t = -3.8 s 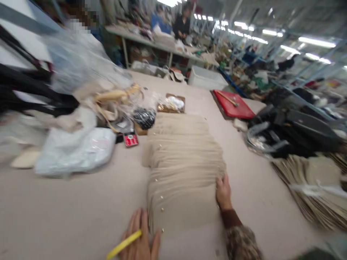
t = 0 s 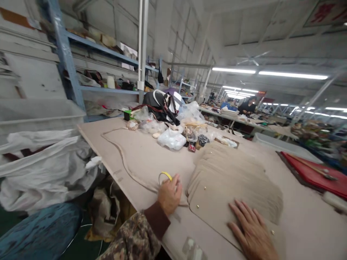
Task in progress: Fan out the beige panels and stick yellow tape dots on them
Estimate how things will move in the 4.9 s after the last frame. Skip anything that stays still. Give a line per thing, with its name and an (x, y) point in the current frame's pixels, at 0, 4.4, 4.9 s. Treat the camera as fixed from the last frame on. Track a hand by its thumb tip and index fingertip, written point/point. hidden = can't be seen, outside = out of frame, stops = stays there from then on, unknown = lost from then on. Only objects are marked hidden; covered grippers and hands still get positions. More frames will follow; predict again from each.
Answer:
fanned stack of beige panels: (236, 188) (229, 183) (229, 183)
beige fabric tie strip: (129, 172) outside outside
right hand: (231, 224)/(230, 205) outside outside

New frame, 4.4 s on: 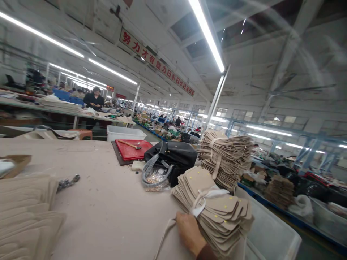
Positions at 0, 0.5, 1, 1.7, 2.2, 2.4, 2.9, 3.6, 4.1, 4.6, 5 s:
beige fabric tie strip: (169, 226) (179, 245) (163, 254) outside stops
right hand: (182, 221)/(178, 221) outside/(151, 250) (143, 249)/(145, 228) unknown

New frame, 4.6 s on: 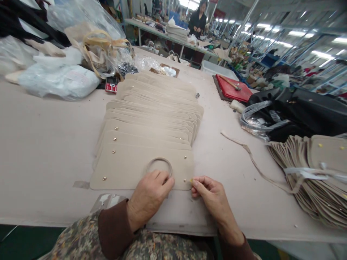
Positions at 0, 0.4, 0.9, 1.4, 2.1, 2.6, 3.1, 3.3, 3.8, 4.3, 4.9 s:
thin yellow tape roll: (159, 170) (160, 170) (160, 171) (159, 170) (157, 181) (158, 181) (164, 173) (161, 167) (159, 174) stops
beige panel with metal studs: (144, 168) (144, 168) (144, 168) (144, 168) (144, 168) (144, 168) (144, 168) (139, 173) (136, 185) (138, 188) (138, 188)
yellow tape dot: (192, 183) (183, 179) (181, 178) hidden hidden hidden hidden (169, 185) stops
yellow tape dot: hidden hidden hidden hidden hidden hidden (178, 175) (190, 167) (184, 174) hidden hidden
left hand: (171, 184)/(171, 186) (170, 186)/(171, 185) (169, 187)/(170, 186) (169, 184)/(170, 186) (166, 195)/(172, 177) (169, 191)/(171, 198) (173, 185)/(178, 189) (173, 181)/(175, 183) (170, 191)/(169, 192) stops
right hand: (193, 180)/(192, 183) (186, 180)/(185, 185) (189, 177)/(190, 174) (186, 180)/(184, 182) (178, 192)/(171, 188) (180, 190)/(176, 193) (181, 174)/(182, 179) (189, 166)/(189, 170) (183, 172)/(185, 178) (186, 174)/(186, 172) (185, 175)/(183, 177)

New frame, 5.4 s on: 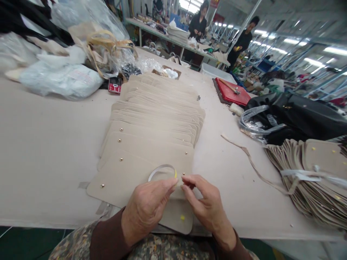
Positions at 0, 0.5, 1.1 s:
thin yellow tape roll: (163, 176) (161, 181) (170, 186)
left hand: (171, 191)/(178, 180) (169, 200)/(177, 186) (181, 197)/(182, 202)
right hand: (186, 188)/(182, 181) (180, 197)/(172, 200) (186, 181)/(187, 185)

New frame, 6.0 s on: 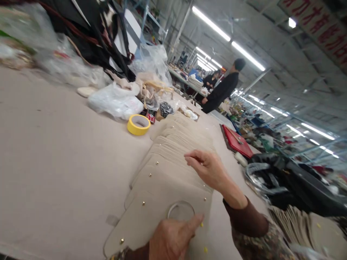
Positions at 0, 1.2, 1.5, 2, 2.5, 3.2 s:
thin yellow tape roll: (181, 215) (203, 228) (212, 219) (188, 201) (185, 201) (185, 204)
yellow tape dot: hidden hidden (218, 216) (206, 199) (207, 198) (201, 214)
left hand: (194, 240)/(203, 223) (219, 246)/(217, 253) (227, 239)/(224, 242) (198, 219)/(197, 223) (191, 218)/(193, 221) (197, 216)/(196, 218)
right hand: (189, 159)/(185, 161) (223, 248)/(219, 249) (219, 213)/(216, 218) (208, 200)/(205, 202) (213, 204)/(210, 205) (204, 218)/(204, 224)

